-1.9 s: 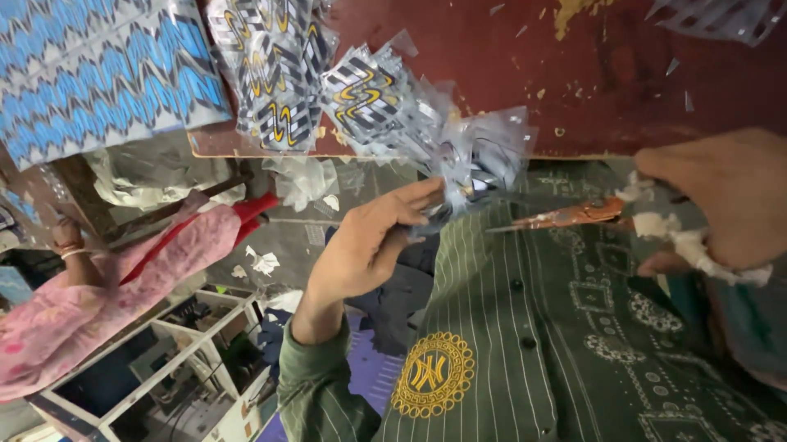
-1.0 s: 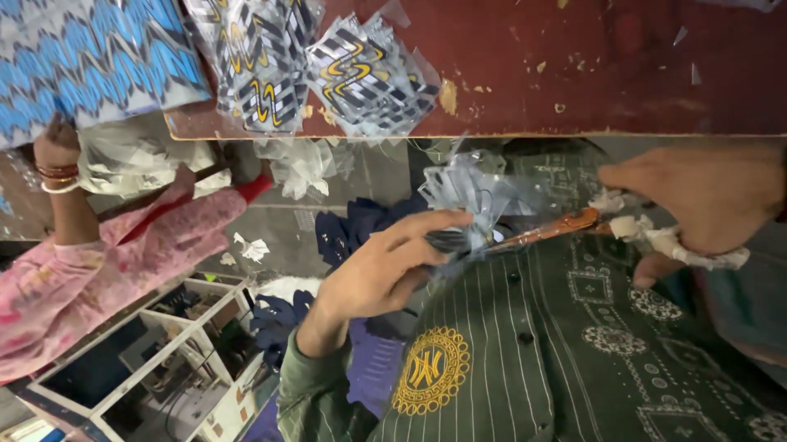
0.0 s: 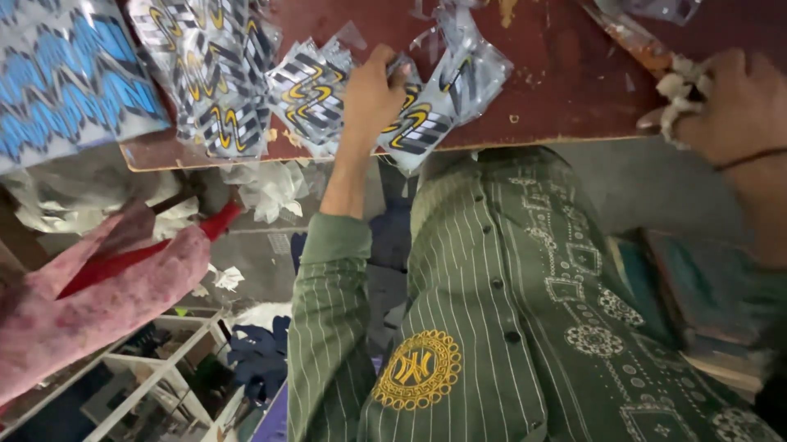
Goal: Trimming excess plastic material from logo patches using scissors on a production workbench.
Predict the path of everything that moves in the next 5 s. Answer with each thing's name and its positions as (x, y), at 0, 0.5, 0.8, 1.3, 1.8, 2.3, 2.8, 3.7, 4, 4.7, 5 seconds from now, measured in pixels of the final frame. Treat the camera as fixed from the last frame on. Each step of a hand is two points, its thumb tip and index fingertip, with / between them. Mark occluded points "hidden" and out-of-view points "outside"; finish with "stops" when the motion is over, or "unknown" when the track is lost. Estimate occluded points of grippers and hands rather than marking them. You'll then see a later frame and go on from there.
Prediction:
scissors with cloth-wrapped handles: (662, 66) (657, 81) (657, 81) (657, 81) (657, 81) (654, 87) (651, 97) (546, 131) (542, 120) (576, 117) (583, 116)
stack of logo patches on plastic film: (418, 123) (411, 123) (409, 129) (410, 124) (404, 118) (400, 116) (392, 91) (438, 77) (440, 78) (478, 76) (482, 85)
left hand: (404, 69)/(391, 59) (405, 148)/(384, 146) (416, 144)/(398, 144) (415, 134)/(402, 124) (417, 129)/(401, 118) (422, 125)/(402, 118) (411, 108)/(391, 98) (454, 85)/(430, 81) (461, 90)/(441, 86) (482, 91)/(458, 80) (490, 86)/(464, 74)
right hand: (682, 95)/(717, 67) (500, 82)/(525, 38) (466, 107)/(476, 72) (484, 106)/(495, 60) (474, 111)/(464, 90) (674, 119)/(677, 93) (672, 151)/(698, 140) (546, 180)/(556, 160) (526, 182)/(545, 149) (560, 172)/(580, 162) (569, 169)/(585, 164)

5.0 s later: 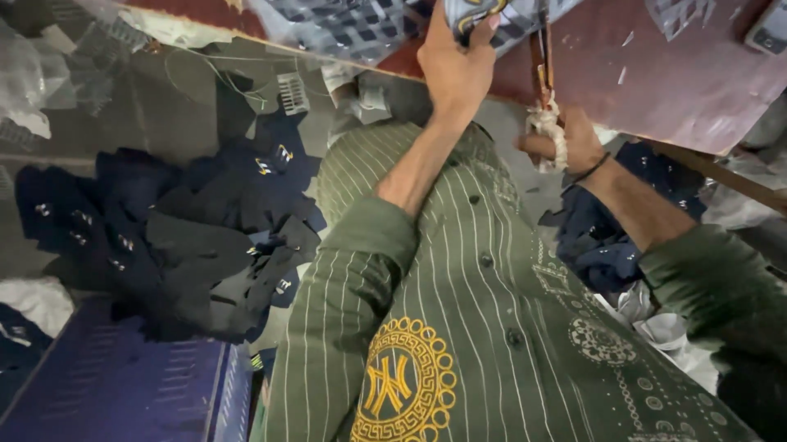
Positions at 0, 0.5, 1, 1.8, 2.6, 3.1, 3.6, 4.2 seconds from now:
scissors with cloth-wrapped handles: (545, 92) (548, 95) (548, 96) (550, 99) (556, 92) (547, 101) (564, 91) (629, 90)
stack of logo patches on plastic film: (480, 15) (491, 27) (494, 50) (502, 73) (502, 76) (502, 77) (363, 122) outside
left hand: (491, 20)/outside (494, 31)/(468, 9) (492, 44)/(471, 31) (485, 63)/(470, 66) unknown
right hand: (521, 144)/(535, 142) (522, 143)/(534, 138) (529, 143)/(540, 133) (524, 141)/(544, 136) (529, 128)/(542, 126) (513, 136)/(527, 129) (558, 134)/(585, 75) (594, 126)/(640, 120)

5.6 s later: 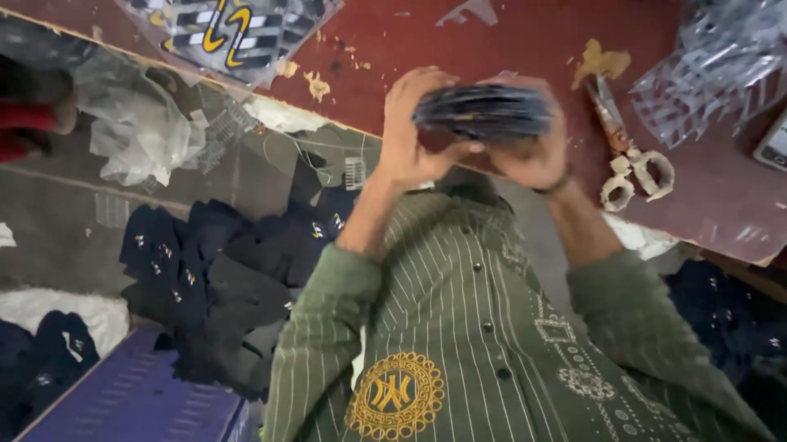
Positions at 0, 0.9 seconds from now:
stack of logo patches on plastic film: (482, 110) (488, 95)
left hand: (474, 138)/(442, 82) (456, 124)/(455, 100)
right hand: (479, 146)/(503, 78) (514, 115)/(517, 75)

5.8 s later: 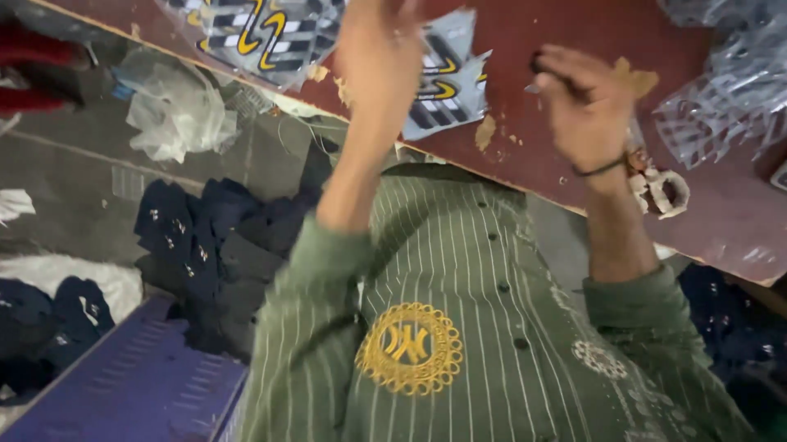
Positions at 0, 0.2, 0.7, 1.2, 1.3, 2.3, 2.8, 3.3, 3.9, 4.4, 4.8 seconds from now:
small black cloth: (547, 68) (531, 75) (495, 92) (466, 106) (478, 84) (451, 95) (509, 90) (565, 86) (578, 113) (573, 107) (608, 124)
single logo patch: hidden (427, 63) (446, 62) (425, 77) (428, 77) (520, 64) (520, 64) (520, 64) hidden hidden hidden
single logo patch: hidden hidden hidden hidden hidden (421, 73) (440, 61) (428, 82) (528, 53) (526, 47) (541, 50)
right hand: (543, 82)/(548, 59) (461, 118)/(445, 96) (419, 81)/(403, 59) (471, 134)/(458, 114) (488, 123)/(479, 104) (479, 120)/(464, 100) (421, 90)/(407, 68) (584, 106)/(577, 85) (539, 110)/(563, 94) (561, 98)/(567, 94) (606, 131)/(605, 102)

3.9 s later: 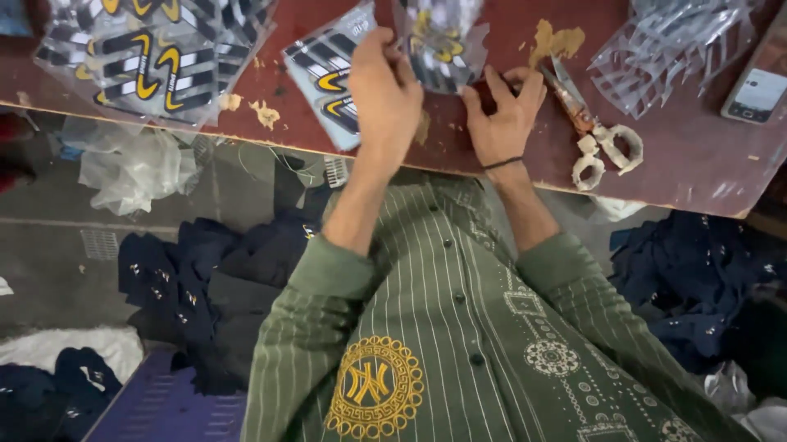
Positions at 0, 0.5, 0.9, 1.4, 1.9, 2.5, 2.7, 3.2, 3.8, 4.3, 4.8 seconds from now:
small black cloth: (507, 88) (501, 83) (533, 94) (333, 84) (393, 99) (477, 120) (479, 120) (338, 114) (357, 109) (376, 104) (390, 94)
single logo patch: (440, 39) (441, 32) (458, 32) (458, 32) (458, 32) hidden hidden hidden hidden hidden hidden
single logo patch: (334, 81) (334, 81) (334, 81) (322, 92) (335, 89) (388, 51) (429, 30) (429, 30) (429, 30) hidden hidden
single logo patch: hidden hidden hidden hidden hidden hidden (327, 83) (329, 70) (339, 90) (425, 25) (425, 25)
single logo patch: hidden hidden hidden hidden hidden hidden hidden hidden hidden (330, 84) (340, 56)
left hand: (398, 58)/(387, 33) (420, 67)/(408, 39) (340, 124)/(310, 111) (319, 143)/(312, 141) (316, 144)/(310, 142) (337, 100)/(326, 96) (342, 100)/(300, 85) (323, 126)/(314, 127) (337, 124)/(331, 118) (321, 130)/(307, 128) (319, 129)/(313, 125)
right hand: (468, 93)/(487, 72) (487, 77)/(492, 71) (534, 101)/(523, 73) (347, 104)/(321, 80) (385, 124)/(349, 103) (501, 146)/(482, 129) (501, 128)/(488, 119) (359, 99)/(333, 81) (477, 123)/(450, 98) (409, 136)/(383, 117) (327, 93)/(298, 75)

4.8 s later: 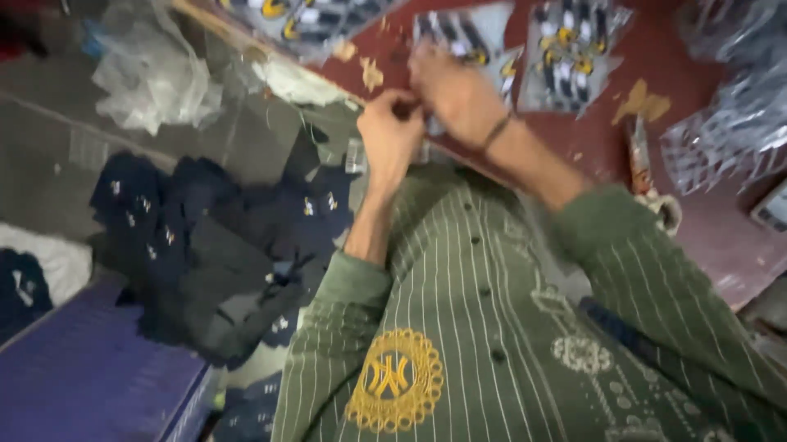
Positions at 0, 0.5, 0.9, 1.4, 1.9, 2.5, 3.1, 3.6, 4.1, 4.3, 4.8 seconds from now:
small black cloth: (509, 99) (525, 95) (613, 156) hidden hidden (550, 142) (500, 111) (433, 53) (556, 91) (610, 107) (627, 134)
single logo patch: (465, 52) (466, 69) (543, 54) (580, 49) (580, 49) (580, 49) hidden hidden hidden hidden hidden
single logo patch: hidden hidden hidden (457, 58) (458, 72) (473, 77) (562, 49) stops
single logo patch: hidden hidden hidden hidden hidden hidden (446, 76) (442, 77) (445, 83) (444, 69) (616, 33)
left hand: (420, 110)/(414, 105) (432, 71)/(419, 27) (501, 36)/(497, 18) (428, 104)/(421, 90) (417, 117)/(414, 108) (433, 78)/(442, 52) (427, 113)/(411, 100) (415, 115)/(411, 100) (417, 123)/(414, 108) (472, 115)/(478, 89) (453, 111)/(424, 95)
right hand: (442, 79)/(426, 54) (538, 104)/(529, 92) (624, 159)/(635, 152) (485, 105)/(476, 73) (451, 83)/(440, 62) (564, 158)/(560, 148) (521, 136)/(511, 116) (435, 96)/(422, 61) (506, 135)/(486, 116) (620, 123)/(627, 111) (637, 144)/(651, 132)

